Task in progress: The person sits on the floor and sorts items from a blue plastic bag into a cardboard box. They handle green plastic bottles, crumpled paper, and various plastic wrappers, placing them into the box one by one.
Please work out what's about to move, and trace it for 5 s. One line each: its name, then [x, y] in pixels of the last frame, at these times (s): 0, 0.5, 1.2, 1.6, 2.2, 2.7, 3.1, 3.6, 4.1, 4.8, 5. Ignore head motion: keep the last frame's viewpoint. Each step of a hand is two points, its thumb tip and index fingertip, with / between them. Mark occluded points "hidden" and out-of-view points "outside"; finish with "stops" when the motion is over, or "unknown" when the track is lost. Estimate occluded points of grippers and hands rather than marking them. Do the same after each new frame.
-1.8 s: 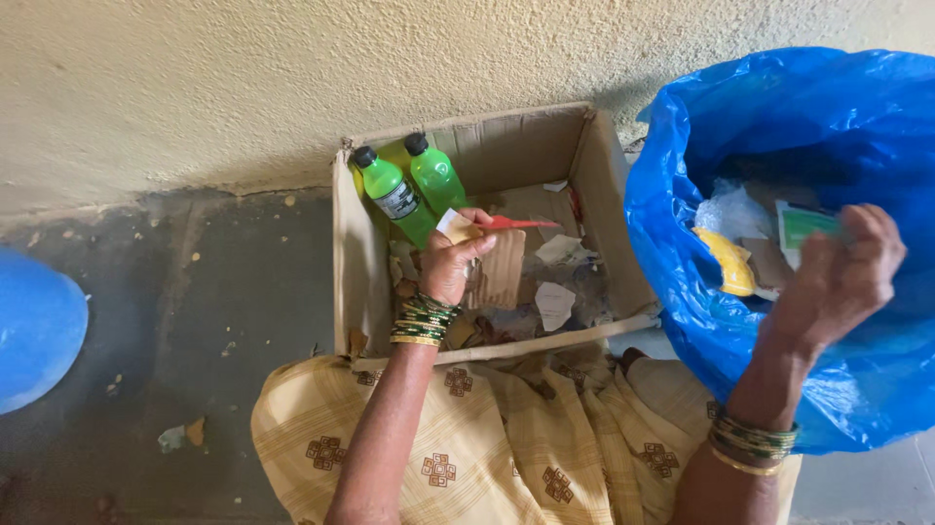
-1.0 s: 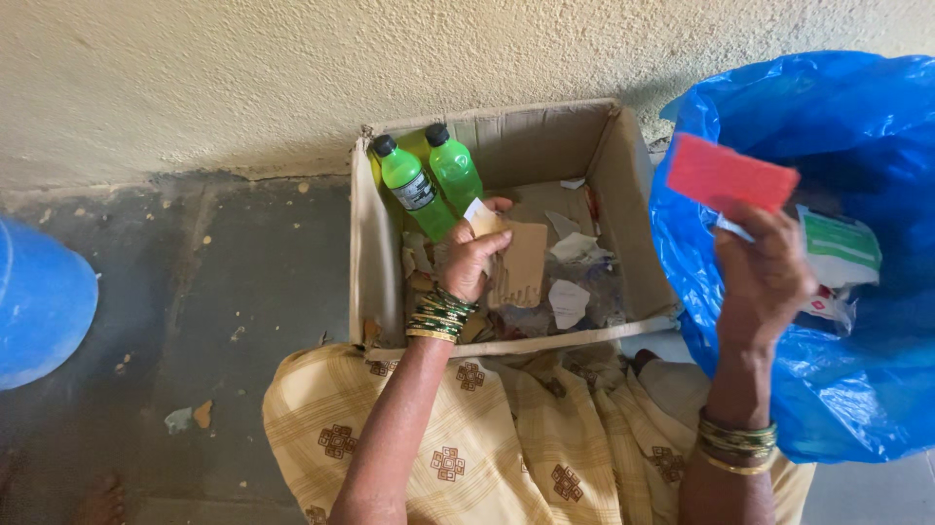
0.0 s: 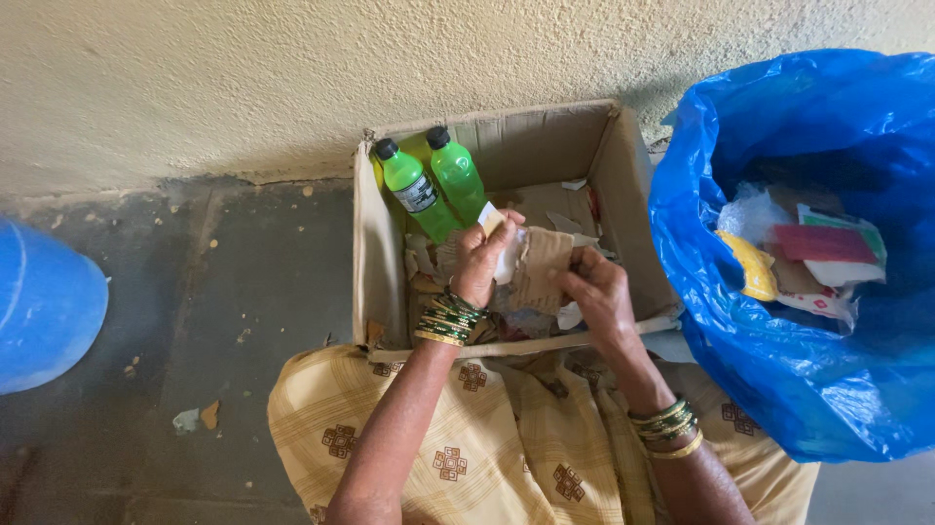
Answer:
large brown cardboard piece: [539, 270] [804, 216] [827, 247] stops
small crumpled white paper: hidden [524, 234] [543, 249] [558, 256] [551, 252] [561, 254] [728, 216] [801, 260] stops
white card scrap: [507, 261] [489, 257] [511, 274] [514, 273] [508, 266] [504, 260] [500, 255] [501, 256] [530, 264] [798, 168] [798, 168]
left hand: [509, 224]/[518, 221] [454, 208]/[491, 226] [504, 230]/[520, 253] [515, 238]/[533, 239] [556, 263]/[557, 260] [547, 266]/[542, 273] [461, 214]/[521, 210] [451, 212]/[510, 197] [488, 225]/[541, 215] [530, 319]/[518, 241] [531, 340]/[544, 262]
right hand: [556, 270]/[558, 260] [812, 236]/[822, 242] [577, 254]/[576, 250] [575, 259]/[581, 253] [564, 269]/[567, 245] [581, 255]/[573, 257] [744, 235]/[736, 233] [628, 264]/[662, 209] [543, 278]/[544, 248] [724, 239]/[768, 209] [718, 238]/[761, 204]

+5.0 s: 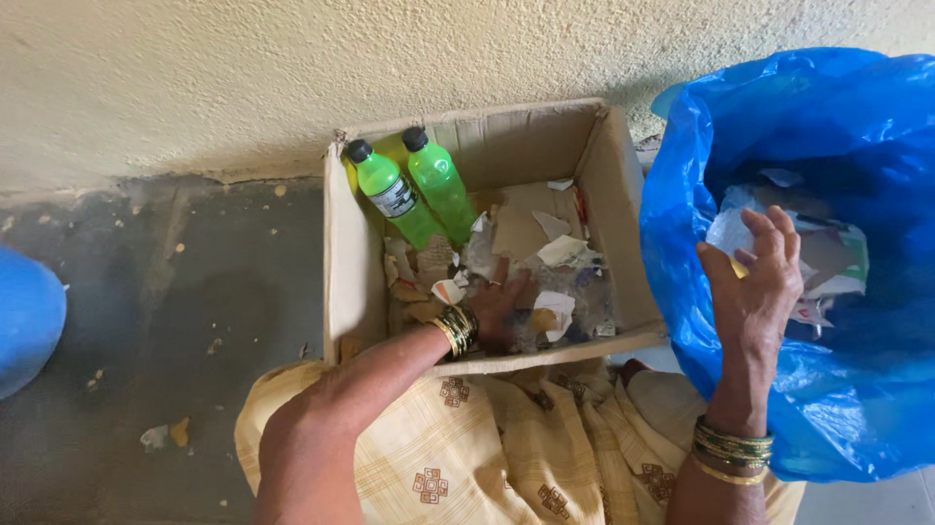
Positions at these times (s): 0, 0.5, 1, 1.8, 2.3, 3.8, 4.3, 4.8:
pink plastic wrapper: hidden hidden [528, 324] [437, 379] [444, 393] outside stops
blue plastic strip: hidden hidden hidden [547, 195] [538, 212] [680, 247] [759, 274] [759, 274]
grey-white card piece: hidden hidden hidden hidden [522, 194] [513, 198] [534, 211] [623, 221]
clear crumpled plastic wrapper: hidden hidden hidden [536, 166] hidden [462, 183] [487, 187] [496, 217]
white lined paper piece: hidden hidden [554, 259] [479, 205] [462, 203] [440, 210] stops
left hand: [513, 347]/[525, 266] [542, 325]/[562, 303] [544, 291]/[544, 277] [514, 240]/[510, 215] [500, 226]/[493, 204] [481, 229]/[481, 210] [495, 235]/[490, 208] [486, 230]/[487, 206]
right hand: [702, 250]/[746, 216] [685, 248]/[721, 212] [681, 246]/[700, 216] [568, 282]/[565, 257] [624, 272]/[618, 260] [697, 243]/[695, 232] [680, 233]/[680, 224] [643, 240]/[635, 241]

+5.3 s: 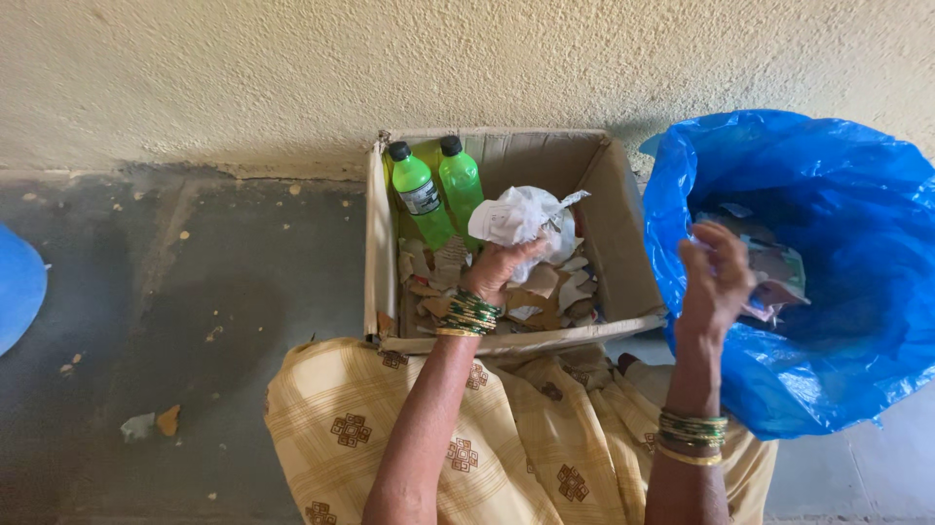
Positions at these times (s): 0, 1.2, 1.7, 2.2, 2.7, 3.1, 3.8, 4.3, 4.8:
clear crumpled plastic wrapper: [555, 222] [621, 237] [741, 233] [725, 241] stops
small white paper scrap: hidden [555, 228] [568, 245] [565, 264] [683, 230] [711, 246] [762, 276] hidden hidden
white lined paper piece: [507, 219] [509, 217] [523, 220] [529, 224] [535, 226] [538, 228] [641, 221] [751, 289] [751, 289]
torn grey-white paper strip: hidden hidden hidden hidden hidden hidden [530, 218] [551, 221] [634, 221]
bubble wrap piece: hidden [526, 256] [535, 267] [542, 268] [548, 269] [550, 270] [516, 249] [517, 254] [523, 247]
left hand: [541, 244]/[539, 220] [519, 226]/[535, 243] [535, 237]/[544, 238] [549, 252]/[551, 243] [552, 259]/[555, 243] [557, 263]/[558, 246] [510, 233]/[515, 220] [520, 247]/[526, 230] [504, 220]/[535, 222]
right hand: [685, 252]/[698, 234] [674, 226]/[679, 207] [793, 244]/[785, 228] [610, 256]/[610, 246] [701, 257]/[695, 253] [732, 258]/[730, 249] [668, 243]/[663, 246] [657, 258]/[642, 256] [626, 253]/[621, 253]

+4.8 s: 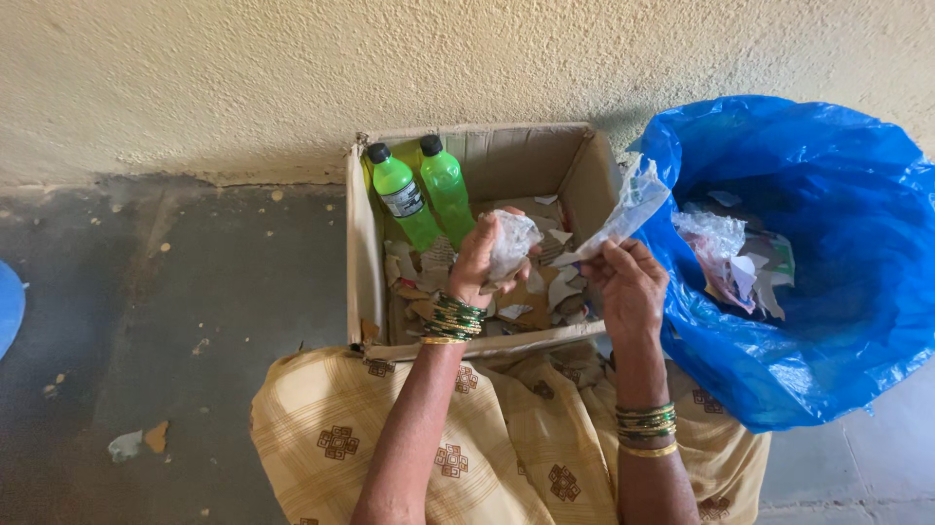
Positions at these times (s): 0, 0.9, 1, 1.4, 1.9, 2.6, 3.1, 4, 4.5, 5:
torn grey-white paper strip: [621, 213] [776, 265] [776, 265] [776, 265] [776, 265] [776, 265] [776, 265] hidden hidden hidden
bubble wrap piece: [510, 244] [523, 251] [523, 252] [536, 246] [554, 240] [539, 252] [586, 210] [766, 271] stops
rounded cardboard piece: hidden hidden hidden hidden hidden [508, 387] [508, 387] [495, 382] [582, 350] [671, 332]
left hand: [489, 218]/[521, 218] [528, 249]/[532, 231] [535, 256]/[535, 235] [540, 272]/[541, 232] [533, 258]/[537, 238] [529, 246]/[533, 238] [512, 234]/[513, 238] [493, 235]/[493, 237] [496, 234]/[496, 237] [520, 251]/[517, 250]
right hand: [615, 246]/[609, 245] [688, 265]/[708, 245] [611, 257]/[618, 238] [577, 238]/[574, 237] [585, 236]/[578, 233] [568, 235]/[564, 227] [621, 239]/[623, 238] [481, 396]/[505, 374] [603, 338]/[590, 326] [800, 274]/[827, 254]

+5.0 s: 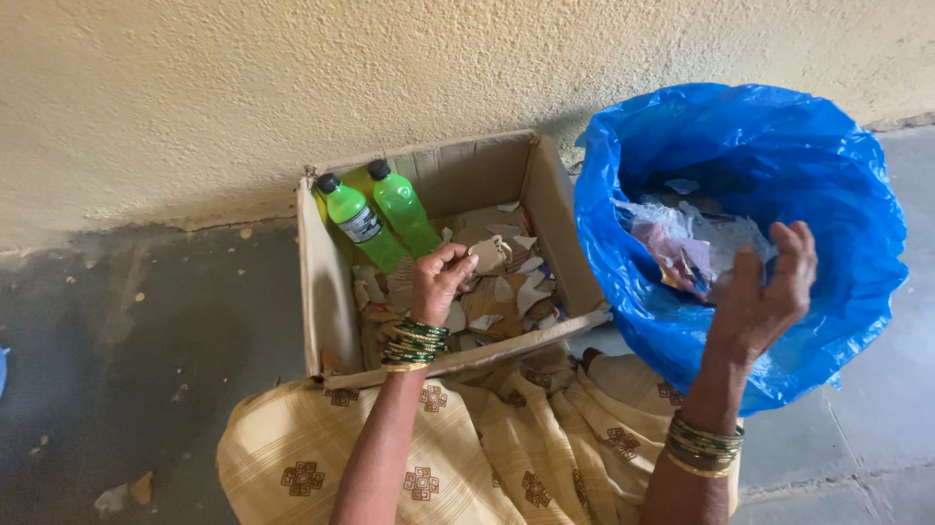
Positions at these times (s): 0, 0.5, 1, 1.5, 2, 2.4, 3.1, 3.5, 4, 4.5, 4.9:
rounded cardboard piece: [637, 322] [726, 291] stops
small tan cardboard scrap: [489, 254] [519, 280] [686, 239] stops
clear bubbled plastic scrap: hidden hidden hidden [448, 263] [448, 263] [448, 263] [448, 263] [448, 263] [448, 263] [486, 256] [523, 249]
white and yellow medicine carton: hidden hidden hidden hidden hidden hidden hidden hidden hidden [468, 262] [477, 232]
bunch of brown cardboard scraps: hidden hidden hidden hidden hidden hidden hidden hidden hidden [451, 329] [470, 302]
left hand: [475, 260]/[472, 260] [500, 284]/[500, 276] [449, 302]/[430, 245] [436, 323]/[439, 282] [413, 325]/[413, 283] [414, 313]/[371, 280] [443, 315]/[433, 296] [455, 365]/[468, 295] [469, 325]/[477, 286] [467, 285]/[468, 274] [481, 252]/[488, 237]
right hand: [741, 253]/[762, 231] [537, 293]/[538, 276] [642, 263]/[643, 253] [596, 268]/[596, 260] [594, 268]/[595, 260] [594, 268]/[595, 259] [596, 268]/[597, 256] [595, 269]/[596, 256] [596, 268]/[596, 255] [599, 265]/[599, 253] [550, 258]/[552, 246]

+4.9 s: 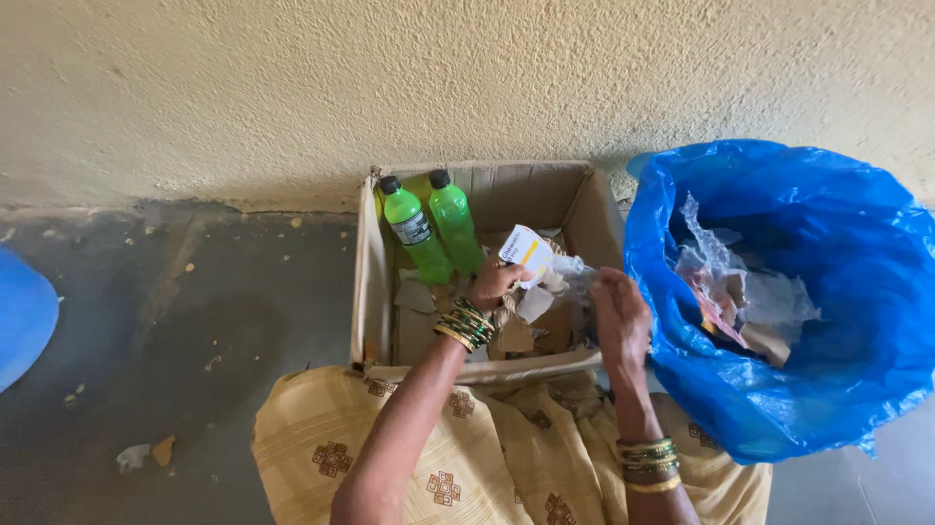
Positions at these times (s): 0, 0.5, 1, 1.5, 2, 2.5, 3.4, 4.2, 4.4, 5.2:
clear bubbled plastic scrap: [571, 273] [546, 268] [670, 255] [651, 321] stops
white and yellow medicine carton: [526, 251] [498, 240] [496, 243] [519, 249] [534, 259] [567, 246] [702, 284] hidden hidden hidden
pale corrugated cardboard scrap: hidden hidden hidden hidden hidden [525, 255] [529, 252] [696, 284] stops
torn brown cardboard scrap: hidden hidden hidden hidden hidden hidden hidden [531, 271] [531, 272] [742, 267]
bunch of brown cardboard scraps: [507, 316] [493, 296] [486, 301] [496, 312] [498, 311] [500, 311] [511, 290] [511, 256] [511, 257] [498, 265]
left hand: [525, 271]/[533, 257] [506, 258]/[521, 244] [504, 260]/[529, 245] [523, 271]/[539, 262] [542, 289]/[547, 272] [527, 272]/[535, 254] [528, 269]/[543, 263] [524, 257]/[525, 250] [523, 264]/[525, 246] [492, 234]/[508, 234]
right hand: [599, 285]/[601, 273] [596, 270]/[596, 270] [736, 267]/[744, 266] [596, 275]/[604, 261] [531, 271]/[554, 250] [593, 254]/[593, 247] [568, 263]/[573, 248] [722, 260]/[755, 249] [580, 272]/[604, 256] [752, 270]/[790, 256]

